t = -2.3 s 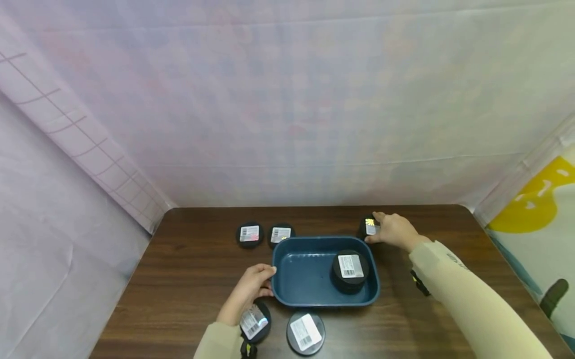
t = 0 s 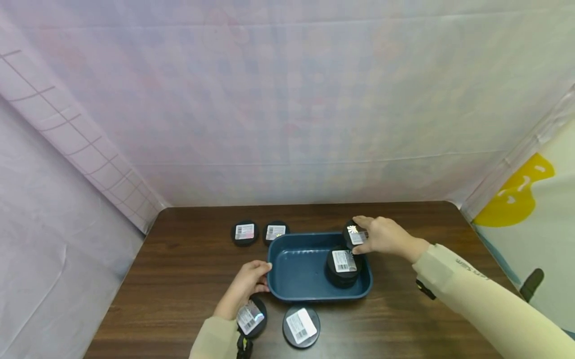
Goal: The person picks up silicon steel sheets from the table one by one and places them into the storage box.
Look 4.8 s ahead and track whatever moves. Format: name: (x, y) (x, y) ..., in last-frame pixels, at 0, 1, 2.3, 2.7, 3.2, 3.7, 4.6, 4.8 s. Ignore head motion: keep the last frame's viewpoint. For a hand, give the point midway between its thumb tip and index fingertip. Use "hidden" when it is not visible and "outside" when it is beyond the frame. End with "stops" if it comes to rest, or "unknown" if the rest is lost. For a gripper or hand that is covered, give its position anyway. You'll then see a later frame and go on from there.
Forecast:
black round disc with shiny barcode label: (356, 235) (346, 250) (342, 259) stops
right hand: (351, 234) (340, 248) (336, 259) (336, 258) (336, 258) (336, 259) (348, 257) (355, 259)

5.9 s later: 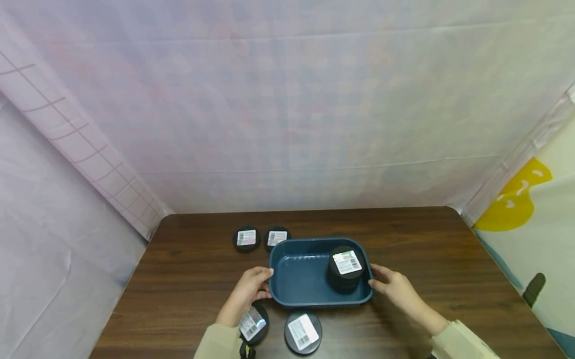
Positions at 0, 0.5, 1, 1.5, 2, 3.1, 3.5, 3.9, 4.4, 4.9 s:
left hand: (270, 271) (271, 271) (271, 271) (270, 271) (269, 272) (266, 286) (264, 298) (261, 315) (261, 322) (260, 323)

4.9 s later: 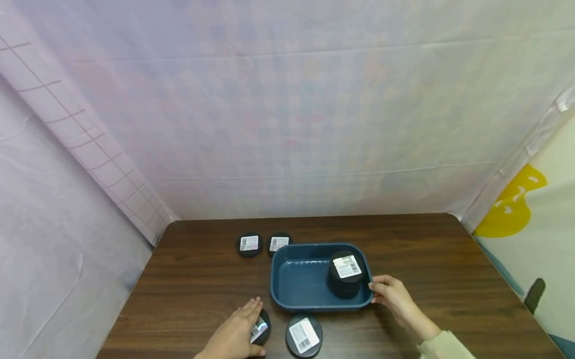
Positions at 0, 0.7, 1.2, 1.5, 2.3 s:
black round disc with glossy barcode label: (258, 328) (258, 326) (255, 322) (252, 314) (257, 280)
left hand: (261, 326) (260, 324) (258, 318) (254, 310) (259, 278)

